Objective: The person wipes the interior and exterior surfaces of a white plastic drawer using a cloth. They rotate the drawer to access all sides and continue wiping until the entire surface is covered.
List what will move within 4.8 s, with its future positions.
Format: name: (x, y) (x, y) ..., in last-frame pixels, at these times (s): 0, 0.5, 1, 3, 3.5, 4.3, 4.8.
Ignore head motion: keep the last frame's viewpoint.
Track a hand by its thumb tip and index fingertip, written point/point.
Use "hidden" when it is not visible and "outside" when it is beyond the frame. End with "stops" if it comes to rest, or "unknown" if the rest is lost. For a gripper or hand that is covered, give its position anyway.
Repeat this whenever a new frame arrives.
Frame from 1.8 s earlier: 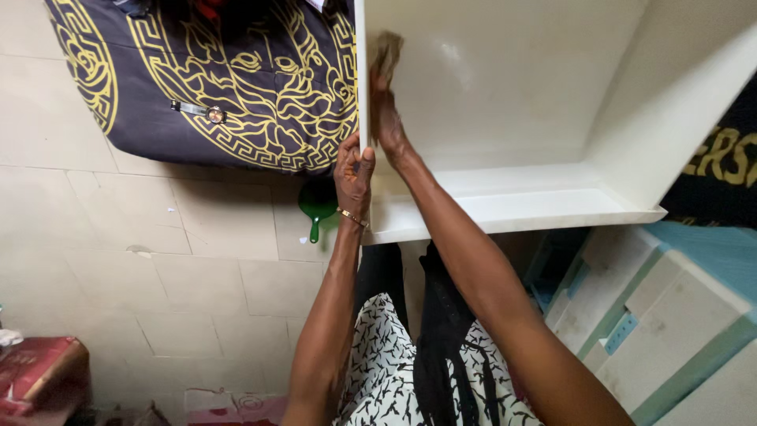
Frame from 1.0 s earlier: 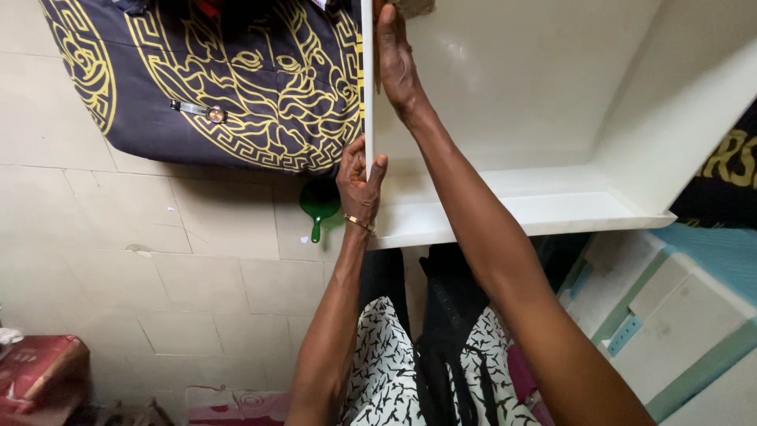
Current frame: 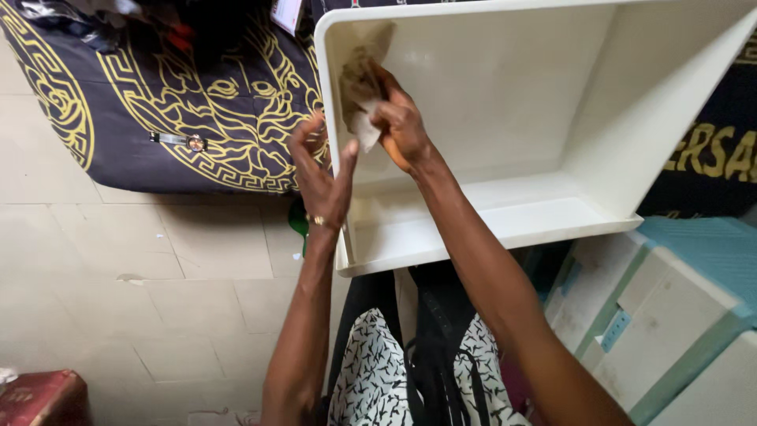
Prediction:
white plastic drawer: (491, 128) (513, 90) (510, 88) (504, 102) (546, 96) (506, 72) (518, 68)
beige cloth: (361, 97) (458, 2) (471, 16) hidden (653, 102) (604, 43) (554, 115)
left hand: (357, 147)/(313, 123) outside outside outside (566, 113)/(564, 68) (632, 17)/(602, 26) (584, 103)/(573, 90)
right hand: (386, 115)/(372, 66) (453, 2)/outside outside unknown

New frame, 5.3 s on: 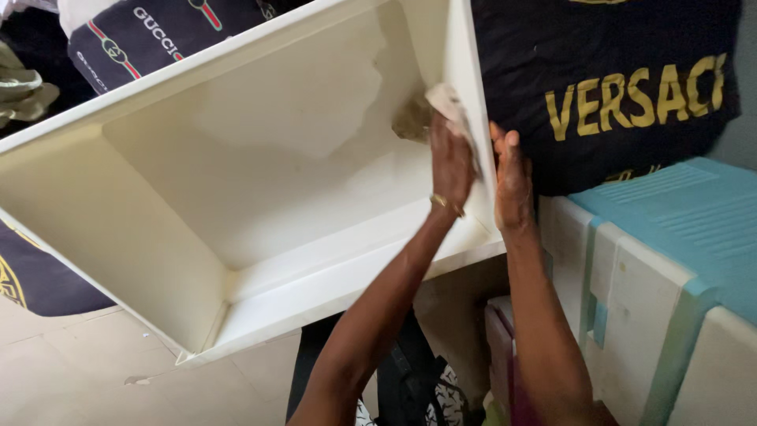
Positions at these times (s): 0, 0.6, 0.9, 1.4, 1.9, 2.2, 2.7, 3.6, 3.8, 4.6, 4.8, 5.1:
white plastic drawer: (278, 178) (274, 168) (278, 169) (282, 174) (279, 165) (275, 171) (287, 175) (294, 179) (304, 161) (318, 166) (316, 162) (311, 163)
beige cloth: (431, 114) (429, 174) (450, 186) (464, 195) (454, 190) (401, 206) (274, 259) (378, 173) (377, 154) (403, 82) (387, 78) (294, 116)
left hand: (461, 127)/(446, 101) (460, 210)/(452, 203) (479, 230)/(475, 228) (489, 226)/(485, 225) (468, 224)/(459, 218) (412, 231)/(406, 217) (279, 270)/(279, 265) (113, 261)/(23, 254) (117, 255)/(55, 246) (135, 257)/(89, 248) (143, 256)/(92, 247) (138, 254)/(95, 244)
right hand: (518, 134)/(484, 119) (483, 130)/(471, 132) (482, 120)/(472, 124) (492, 125)/(484, 138) (493, 129)/(483, 138) (497, 122)/(488, 133) (500, 117)/(496, 113) (389, 157)/(434, 124) (361, 147)/(391, 117) (367, 75)/(407, 48) (319, 51)/(358, 11) (226, 133)/(237, 83)

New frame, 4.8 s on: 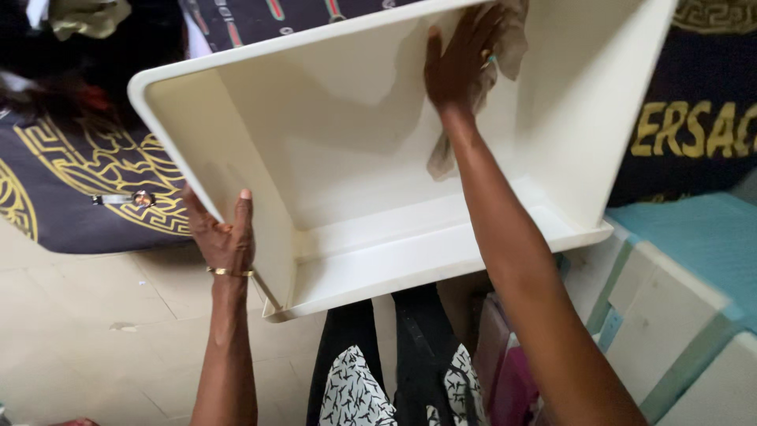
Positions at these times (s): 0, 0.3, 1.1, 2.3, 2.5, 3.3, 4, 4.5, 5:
white plastic drawer: (408, 136) (421, 132) (415, 142) (417, 126) (421, 123) (414, 128) (413, 124) (405, 125) (410, 131)
beige cloth: (487, 71) (398, 88) (307, 116) (341, 176) (351, 172) (501, 68) (403, 62) (308, 114) (310, 216)
left hand: (245, 191)/(201, 171) (246, 187)/(209, 169) (221, 189)/(198, 173) (226, 185)/(202, 166) (231, 184)/(207, 168) (236, 182)/(209, 167) (225, 190)/(204, 175) (219, 188)/(196, 172) (229, 193)/(207, 179)
right hand: (431, 33)/(479, 5) (325, 92)/(355, 45) (245, 115)/(218, 90) (318, 240)/(308, 244) (331, 235)/(326, 234) (410, 99)/(450, 78) (380, 125)/(400, 95) (257, 126)/(244, 89) (316, 248)/(296, 234)

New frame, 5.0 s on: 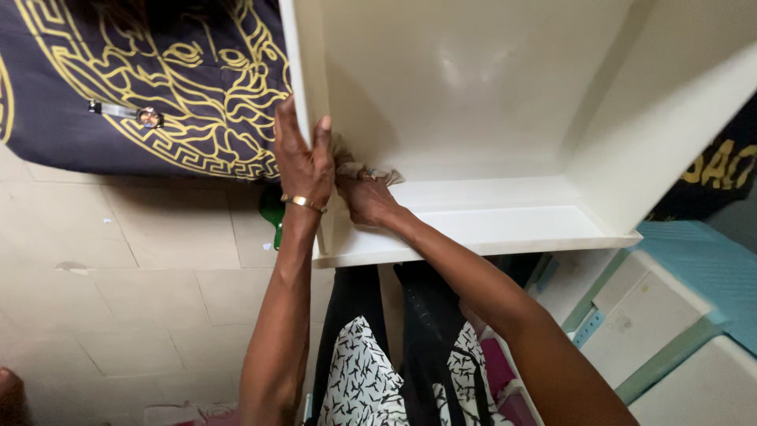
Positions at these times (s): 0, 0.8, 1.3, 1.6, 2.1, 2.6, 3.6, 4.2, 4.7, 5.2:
beige cloth: (358, 168) (483, 71) (541, 11) (596, 51) (543, 138) (455, 144) (480, 112) (531, 95) (534, 93) (590, 66)
left hand: (324, 114)/(304, 92) (462, 104)/(468, 74) (475, 107)/(458, 24) (466, 118)/(458, 29) (468, 117)/(460, 30) (467, 113)/(462, 30) (464, 106)/(462, 31) (445, 107)/(457, 31) (444, 112)/(456, 35) (454, 114)/(462, 38)
right hand: (361, 201)/(339, 184) (475, 128)/(474, 100) (517, 57)/(536, 24) (583, 80)/(602, 44) (524, 170)/(543, 153) (423, 171)/(422, 164) (478, 151)/(487, 118) (524, 135)/(525, 113) (529, 142)/(524, 116) (568, 80)/(595, 54)

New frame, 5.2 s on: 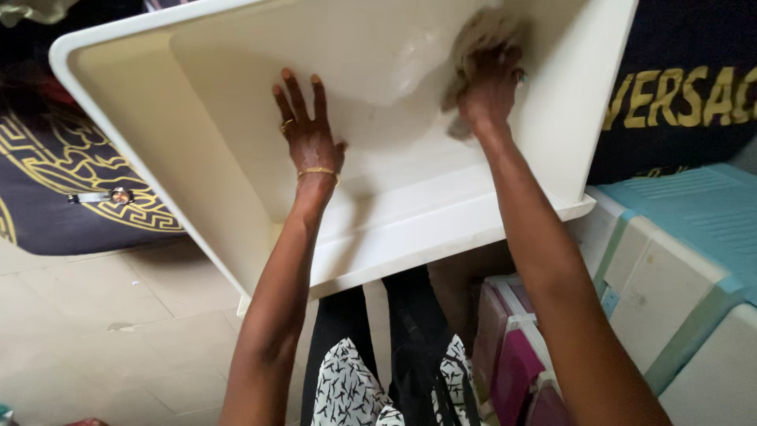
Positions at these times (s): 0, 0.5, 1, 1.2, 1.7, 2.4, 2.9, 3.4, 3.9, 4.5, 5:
white plastic drawer: (361, 118) (375, 120) (364, 115) (373, 116) (382, 121) (380, 125) (380, 125) (380, 123) (381, 100) (391, 109) (394, 107)
beige cloth: (485, 53) (465, 36) (232, 71) (238, 120) (312, 201) (378, 201) (348, 216) (509, 165) (371, 228) (280, 262) (329, 256)
left hand: (345, 144)/(315, 76) (204, 205)/(171, 196) (162, 197)/(152, 186) (165, 206)/(157, 188) (180, 214)/(163, 191) (184, 210)/(167, 192) (189, 216)/(157, 193) (191, 211)/(166, 193) (240, 264)/(231, 246) (234, 265)/(237, 258) (239, 265)/(241, 255)
right hand: (467, 73)/(486, 40) (405, 40)/outside (216, 130)/(179, 85) (216, 177)/(192, 135) (304, 241)/(296, 232) (362, 232)/(354, 213) (342, 249)/(344, 235) (497, 186)/(498, 175) (377, 246)/(377, 230) (270, 291)/(265, 277) (321, 299)/(329, 274)

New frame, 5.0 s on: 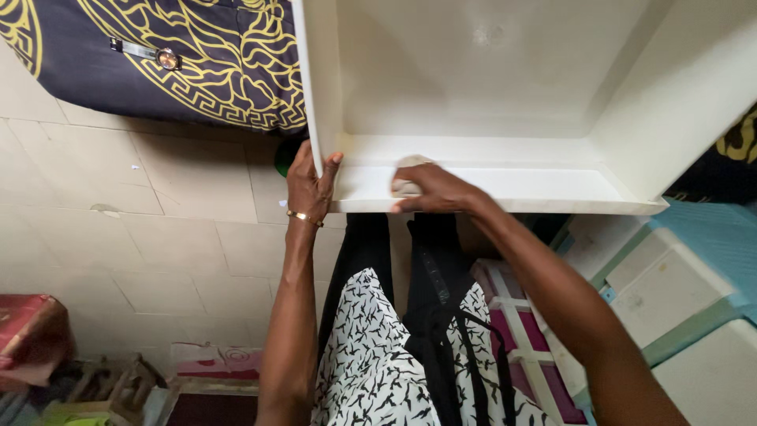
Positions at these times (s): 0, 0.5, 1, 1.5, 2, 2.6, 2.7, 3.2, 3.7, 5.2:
white plastic drawer: (491, 59) (497, 60) (500, 73) (487, 73) (476, 75) (484, 67) (482, 62) (485, 57) (493, 64) (498, 58)
beige cloth: (409, 175) (436, 176) (377, 191) (499, 191) (599, 197) (599, 138) (579, 148) (405, 143) (565, 121) (371, 68)
left hand: (340, 150)/(333, 146) (342, 150)/(336, 141) (341, 157)/(336, 161) (344, 152)/(333, 163) (336, 149)/(328, 164) (344, 120)/(333, 118) (343, 120)/(336, 120) (345, 120)/(339, 118) (349, 127)/(337, 124) (345, 139)/(335, 131)
right hand: (395, 213)/(399, 195) (433, 176)/(422, 176) (351, 217)/(357, 197) (463, 205)/(488, 210) (574, 185)/(587, 208) (578, 160)/(592, 143) (567, 166)/(575, 151) (408, 166)/(401, 153) (559, 132)/(557, 111) (368, 112)/(365, 96)

